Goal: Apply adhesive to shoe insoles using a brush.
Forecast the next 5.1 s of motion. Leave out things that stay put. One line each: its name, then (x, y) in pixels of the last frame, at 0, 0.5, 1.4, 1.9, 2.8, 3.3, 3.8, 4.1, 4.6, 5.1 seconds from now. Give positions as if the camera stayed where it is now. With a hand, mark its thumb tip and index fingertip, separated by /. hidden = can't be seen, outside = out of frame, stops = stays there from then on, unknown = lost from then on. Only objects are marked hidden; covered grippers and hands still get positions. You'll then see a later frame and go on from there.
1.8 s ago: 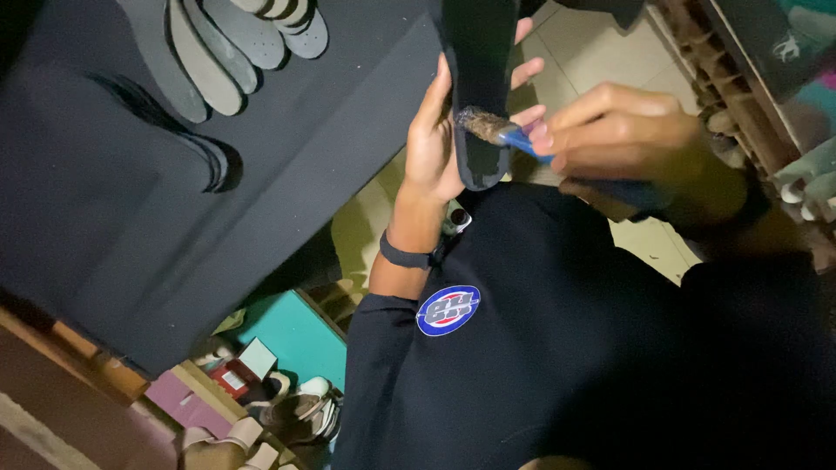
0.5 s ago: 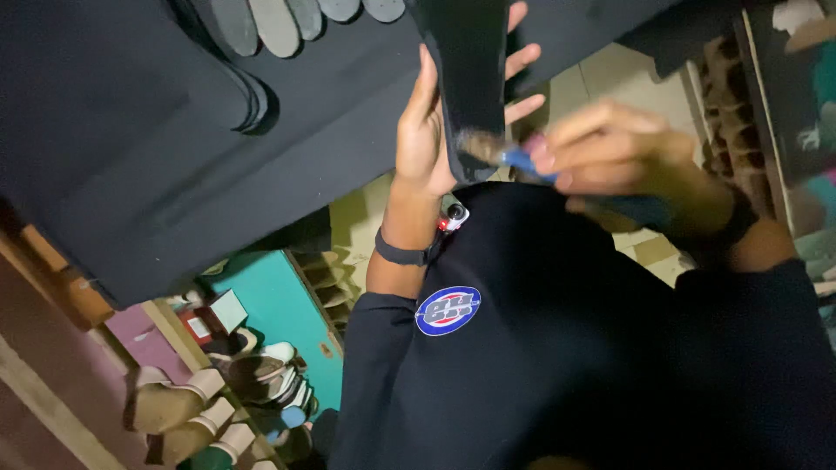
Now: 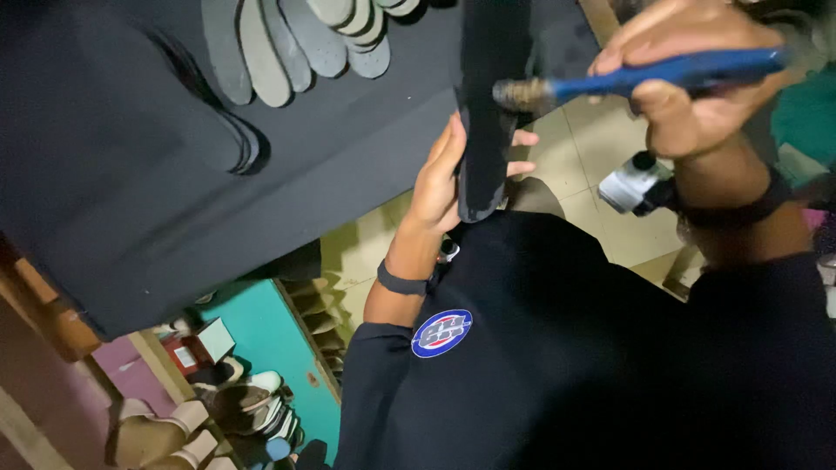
black insole: (491, 81) outside (488, 11) (491, 39) (541, 49) (588, 32) (611, 10) outside outside outside
blue-handled glue brush: (640, 78) (560, 120) (545, 115) (516, 118) (635, 5) outside outside stops
left hand: (454, 116)/(502, 91) (503, 46)/(532, 7) (459, 64)/(487, 38) (464, 81)/(490, 66) (509, 86)/(536, 50) (548, 75)/(585, 33) (562, 61)/(609, 16) outside outside outside
right hand: (639, 86)/(637, 58) (640, 49)/(657, 23) outside (584, 20)/outside unknown

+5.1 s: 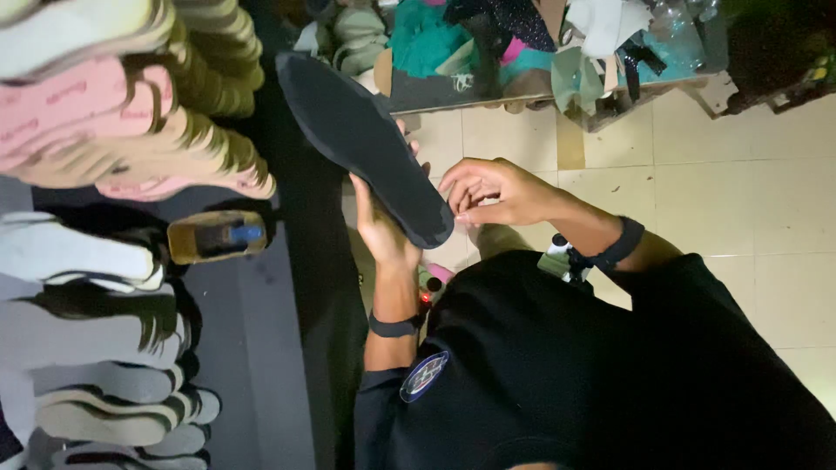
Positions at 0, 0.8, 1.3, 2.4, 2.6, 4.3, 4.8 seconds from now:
black insole: (366, 146) outside outside outside outside hidden hidden
left hand: (348, 171)/(378, 127) outside outside outside outside (197, 468)/(186, 462) outside/(177, 467)
right hand: (464, 217)/(443, 188) outside outside outside outside unknown

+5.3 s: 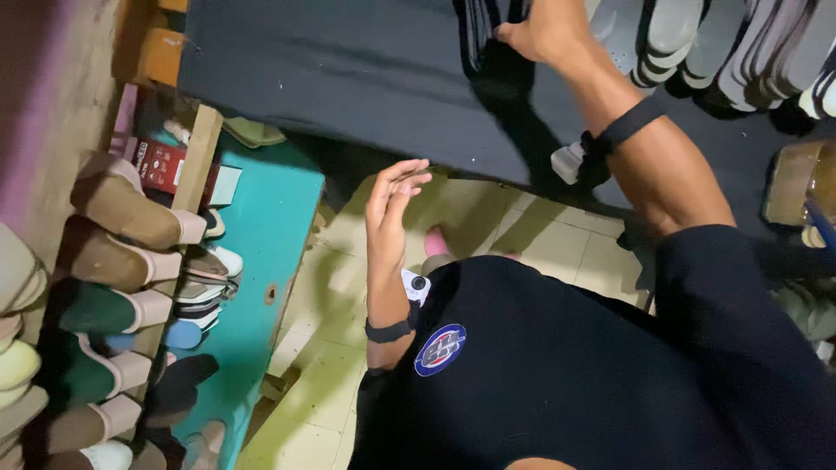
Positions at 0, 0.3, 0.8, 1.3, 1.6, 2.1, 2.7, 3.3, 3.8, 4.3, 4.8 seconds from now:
blue-handled glue brush: (820, 222) (820, 222) (820, 222) (820, 222) (821, 316) outside outside outside outside outside outside
black insole: (503, 20) (572, 32) (681, 216) outside outside outside outside outside outside outside outside
left hand: (406, 182)/(415, 162) (441, 187)/(453, 168) (675, 227)/(686, 194) outside outside outside outside outside outside outside outside
right hand: (498, 32)/outside (538, 56)/(569, 31) (685, 303)/(720, 283) outside outside outside outside outside outside outside outside

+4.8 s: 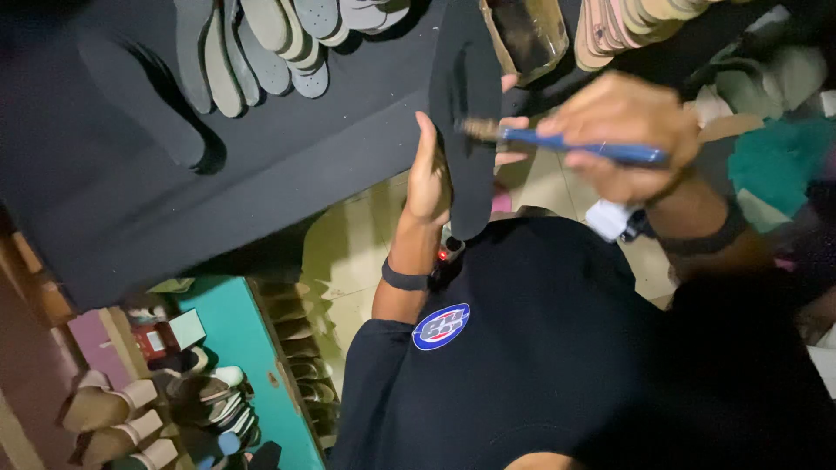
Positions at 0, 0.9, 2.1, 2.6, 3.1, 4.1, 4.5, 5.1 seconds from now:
blue-handled glue brush: (562, 141) (522, 120) (542, 110) (572, 112) (537, 202) (581, 133) (563, 119) (592, 107)
black insole: (466, 115) (473, 120) (474, 120) (492, 126) (477, 113) (489, 115) (497, 119) (502, 119)
left hand: (414, 109)/(482, 69) (420, 109)/(487, 77) (422, 118)/(487, 92) (439, 115)/(511, 96) (422, 96)/(498, 70) (436, 98)/(514, 79) (444, 104)/(516, 84) (453, 106)/(522, 87)
right hand: (572, 158)/(576, 138) (528, 165)/(536, 140) (554, 140)/(563, 122) (575, 141)/(596, 119) (544, 212)/(558, 197) (603, 144)/(618, 126) (578, 140)/(606, 126) (601, 140)/(626, 113)

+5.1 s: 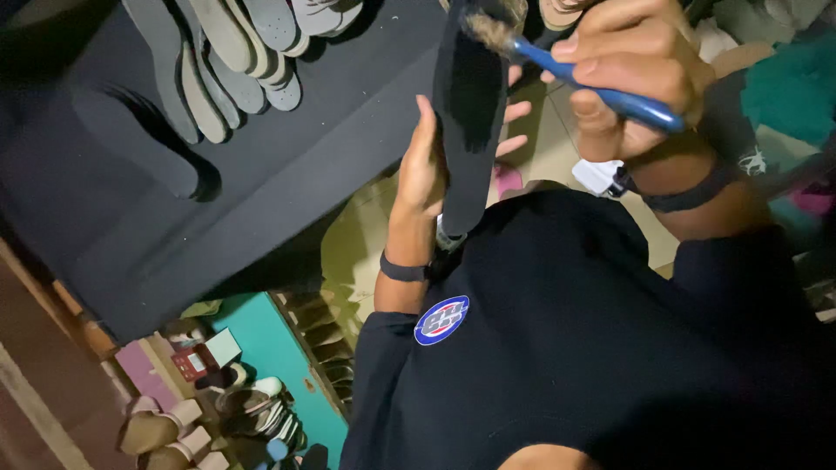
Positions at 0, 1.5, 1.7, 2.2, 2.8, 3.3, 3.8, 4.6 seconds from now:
blue-handled glue brush: (572, 73) (548, 90) (520, 151) (495, 143) (496, 139) (522, 104) (505, 94) (505, 103)
black insole: (472, 104) (453, 98) (439, 95) (428, 95) (414, 95) (414, 98) (418, 85) (431, 77)
left hand: (417, 100)/(488, 67) (394, 91)/(455, 43) (376, 85)/(443, 36) (361, 79)/(432, 32) (343, 82)/(413, 40) (332, 87)/(417, 43) (360, 86)/(435, 42) (390, 79)/(476, 60)
right hand: (561, 115)/(580, 82) (548, 106)/(551, 80) (521, 151)/(525, 136) (499, 180)/(499, 151) (500, 175)/(504, 153) (517, 137)/(522, 111) (504, 131)/(516, 98) (495, 143)/(510, 119)

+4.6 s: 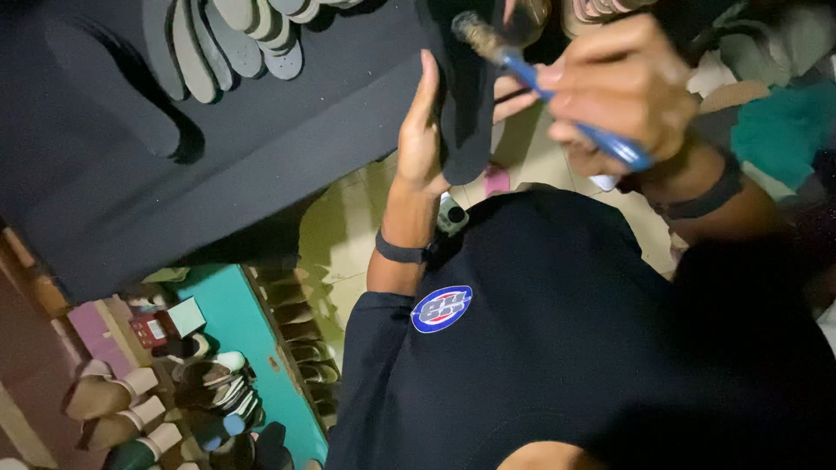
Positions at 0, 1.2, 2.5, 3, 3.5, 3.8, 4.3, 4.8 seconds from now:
blue-handled glue brush: (551, 91) (581, 87) (503, 175) (487, 201) (464, 232) (409, 238) (323, 250) (281, 261)
black insole: (464, 59) (474, 59) (412, 64) (376, 81) (360, 138) (330, 168) (267, 186) (241, 203)
left hand: (422, 55)/(511, 49) (429, 50)/(511, 15) (363, 63)/(422, 20) (323, 85)/(393, 56) (298, 136)/(357, 89) (275, 165)/(323, 137) (216, 188)/(255, 151) (195, 195)/(229, 175)
right hand: (532, 133)/(556, 109) (565, 129)/(584, 105) (503, 204)/(511, 185) (484, 225)/(486, 200) (468, 251)/(470, 232) (418, 268)/(422, 244) (328, 276)/(328, 257) (288, 288)/(286, 266)

